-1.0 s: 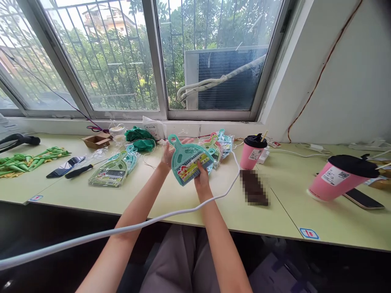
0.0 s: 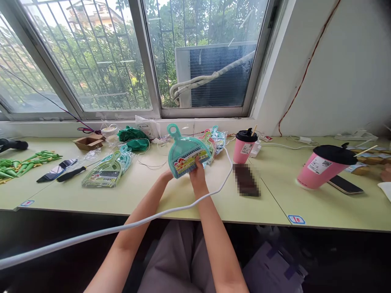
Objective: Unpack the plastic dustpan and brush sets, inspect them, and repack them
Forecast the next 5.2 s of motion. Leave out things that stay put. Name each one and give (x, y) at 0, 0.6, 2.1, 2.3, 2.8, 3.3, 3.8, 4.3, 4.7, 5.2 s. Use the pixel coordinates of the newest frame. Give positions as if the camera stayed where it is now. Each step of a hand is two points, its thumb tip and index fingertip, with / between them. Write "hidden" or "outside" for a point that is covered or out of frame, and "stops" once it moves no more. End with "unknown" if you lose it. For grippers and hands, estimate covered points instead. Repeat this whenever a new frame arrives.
teal dustpan and brush set: (186, 154) (202, 151) (180, 159) (174, 165) (176, 165) (179, 165) (177, 168) (181, 164) (182, 161) (179, 160)
clear plastic bag: hidden (185, 166) (158, 160) (161, 175) (152, 157) (160, 158) (165, 167) (177, 165) stops
left hand: (187, 164)/(190, 157) (186, 163)/(192, 165) (155, 141)/(172, 137) (168, 146)/(182, 140) (149, 140)/(166, 140) (172, 161)/(173, 158) (171, 162)/(173, 161) stops
right hand: (197, 156)/(195, 152) (210, 156)/(207, 151) (190, 158)/(189, 155) (183, 160)/(184, 158) (186, 160)/(188, 158) (187, 160)/(188, 159) (185, 160)/(187, 160) (192, 159)/(191, 159) (195, 163)/(195, 159) (192, 159)/(192, 157)

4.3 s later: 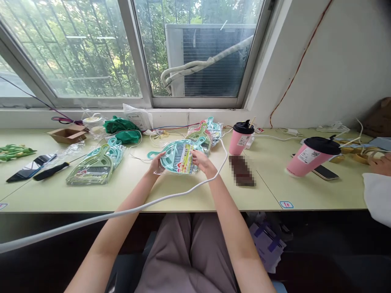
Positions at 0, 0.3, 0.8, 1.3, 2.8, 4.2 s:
left hand: (168, 151)/(172, 150) (168, 152)/(172, 153) (167, 154)/(172, 153) (172, 158)/(175, 157) (171, 157)/(177, 155) (166, 151)/(170, 150)

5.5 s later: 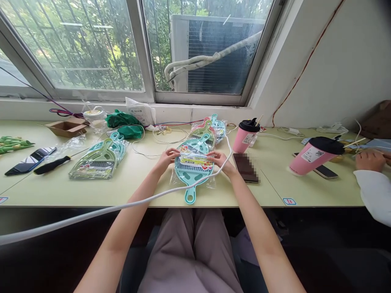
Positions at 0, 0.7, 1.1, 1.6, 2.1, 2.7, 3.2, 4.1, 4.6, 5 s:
teal dustpan and brush set: (194, 169) (199, 178) (199, 180) (196, 178) (200, 165) (171, 153) (170, 136) (173, 131) (170, 133) (203, 122)
clear plastic bag: (194, 169) (199, 178) (199, 179) (196, 177) (200, 164) (171, 153) (170, 136) (173, 131) (170, 134) (203, 122)
left hand: (180, 154)/(179, 153) (184, 158)/(180, 158) (188, 169)/(190, 162) (182, 162)/(184, 154) (188, 170)/(192, 163) (185, 165)/(189, 161) (179, 155)/(178, 148) (176, 151)/(179, 146) (173, 148)/(172, 146) (158, 143)/(160, 142)
right hand: (207, 159)/(206, 156) (210, 161)/(211, 158) (209, 166)/(208, 155) (210, 162)/(207, 154) unknown

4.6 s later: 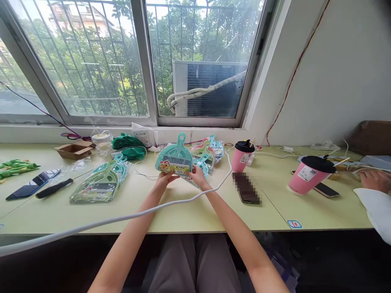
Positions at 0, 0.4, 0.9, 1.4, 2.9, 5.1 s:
teal dustpan and brush set: (175, 158) (203, 147) (178, 151) stops
clear plastic bag: (175, 160) (203, 147) (178, 151) stops
bagged blue dustpan set: (197, 171) (197, 171) (197, 171) (182, 184) (178, 161) (178, 161)
light green dustpan: (96, 186) (96, 186) (96, 186) (96, 186) (96, 186) (193, 183)
small green brush with grey bristles: (97, 186) (97, 186) (97, 186) (97, 186) (97, 186) (194, 183)
clear plastic bag: (95, 188) (95, 188) (95, 188) (95, 188) (95, 188) (193, 186)
colourful paper label card: (93, 195) (93, 195) (93, 195) (93, 195) (93, 195) (192, 191)
left hand: (175, 169)/(174, 166) (161, 164)/(163, 163) (162, 167)/(164, 166) (192, 199)/(193, 177) (147, 164)/(142, 157) (191, 181)/(193, 174)
right hand: (183, 172)/(185, 167) (211, 148)/(211, 150) (200, 169)/(198, 162) (193, 175)/(193, 166) unknown

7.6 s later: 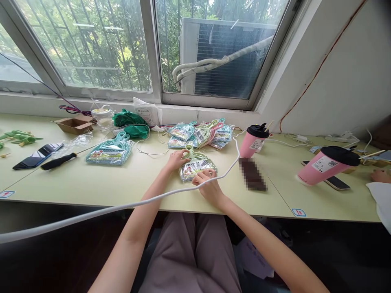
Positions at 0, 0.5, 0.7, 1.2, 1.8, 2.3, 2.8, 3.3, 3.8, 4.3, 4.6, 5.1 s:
light green dustpan: (197, 166) (196, 166) (196, 166) (194, 164) (196, 164) (196, 164) (195, 165) (194, 159) (195, 158) (196, 151) (197, 154) (199, 154)
small green brush with grey bristles: (197, 165) (196, 165) (196, 165) (194, 164) (196, 163) (196, 163) (195, 164) (194, 158) (195, 157) (197, 150) (197, 153) (199, 153)
clear plastic bag: (197, 168) (196, 167) (196, 168) (194, 166) (196, 166) (196, 166) (195, 166) (194, 161) (195, 161) (196, 152) stops
colourful paper label card: (197, 173) (195, 172) (194, 173) (192, 170) (196, 170) (196, 170) (196, 170) (196, 165) (197, 163) (199, 158) (201, 161) (204, 160)
left hand: (190, 159)/(190, 153) (191, 159)/(190, 153) (191, 160)/(191, 154) (187, 158)/(188, 153) (187, 158)/(188, 153) (188, 157)/(188, 153) (187, 157)/(187, 153) (183, 151)/(184, 146) (184, 149)/(184, 146) (184, 144)/(183, 140) stops
right hand: (196, 180)/(194, 184) (203, 174)/(199, 176) (204, 176)/(198, 177) (198, 173)/(197, 176) (206, 175)/(199, 173) (207, 176)/(203, 180) (211, 179)/(207, 179) (217, 176)/(215, 174) (205, 169)/(202, 173) (201, 159)/(202, 161) (201, 162)/(203, 165) (205, 161)/(205, 163)

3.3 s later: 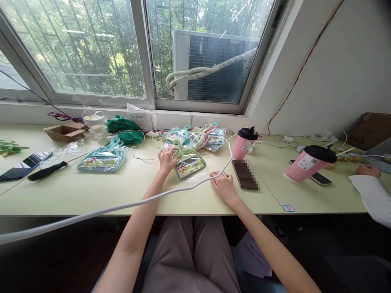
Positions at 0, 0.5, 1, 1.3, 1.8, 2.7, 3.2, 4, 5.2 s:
light green dustpan: (189, 163) (190, 162) (191, 155) (192, 158) (194, 158) (199, 168) (210, 171) (190, 164) (183, 163)
small green brush with grey bristles: (189, 162) (190, 161) (191, 154) (192, 157) (194, 157) (200, 169) (209, 170) (188, 166) (205, 169)
clear plastic bag: (189, 165) (190, 164) (190, 156) (191, 158) (191, 158) (166, 159) (147, 157) stops
colourful paper label card: (191, 168) (192, 167) (194, 161) (196, 164) (198, 164) (207, 170) (220, 176) stops
left hand: (178, 155)/(179, 151) (179, 154)/(179, 151) (178, 148)/(177, 145) (178, 147)/(177, 144) (178, 147)/(176, 146) (158, 150)/(155, 151) (144, 143)/(145, 143) (184, 152)/(185, 153) (178, 151)/(177, 154)
right hand: (212, 178)/(210, 176) (200, 172)/(198, 176) (196, 162)/(197, 164) (196, 165)/(198, 168) (200, 164)/(200, 166) (209, 172)/(213, 172) (218, 175)/(221, 175) (227, 168)/(229, 161) (205, 153)/(201, 163)

